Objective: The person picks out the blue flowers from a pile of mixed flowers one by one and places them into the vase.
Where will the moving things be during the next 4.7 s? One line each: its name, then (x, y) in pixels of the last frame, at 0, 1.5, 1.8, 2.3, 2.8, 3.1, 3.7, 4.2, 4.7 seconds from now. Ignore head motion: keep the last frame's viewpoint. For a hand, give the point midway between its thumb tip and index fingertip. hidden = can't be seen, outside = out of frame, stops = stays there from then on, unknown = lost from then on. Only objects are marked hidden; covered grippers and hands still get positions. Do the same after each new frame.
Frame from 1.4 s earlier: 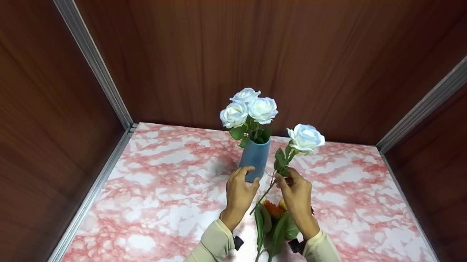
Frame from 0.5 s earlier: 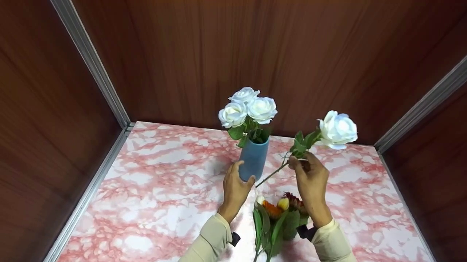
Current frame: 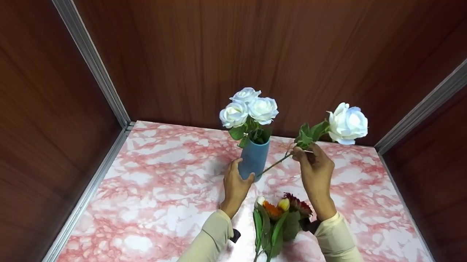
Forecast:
pale blue rose with leafy stem: (343, 126) (380, 114) (378, 117) (368, 116) (358, 112) (347, 111) (327, 113) (317, 117) (315, 120)
left hand: (251, 164) (253, 154) stops
right hand: (301, 145) (318, 124) (317, 124) (314, 123) (308, 123) (301, 122) (291, 127) (286, 131) (285, 131)

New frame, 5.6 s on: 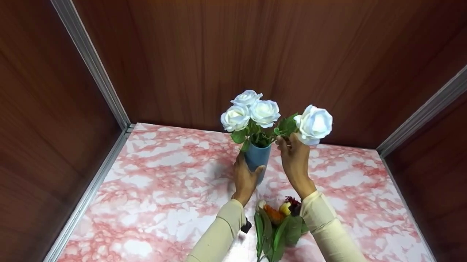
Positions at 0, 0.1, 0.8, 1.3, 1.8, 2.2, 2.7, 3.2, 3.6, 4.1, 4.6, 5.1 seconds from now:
pale blue rose with leafy stem: (311, 125) (308, 126) (302, 132) (297, 137) (293, 138) (286, 140) stops
right hand: (283, 138) (283, 139) (280, 143) (279, 147) (276, 145) (274, 145) (274, 144) (274, 144) (272, 145) (274, 150) (276, 157) unknown

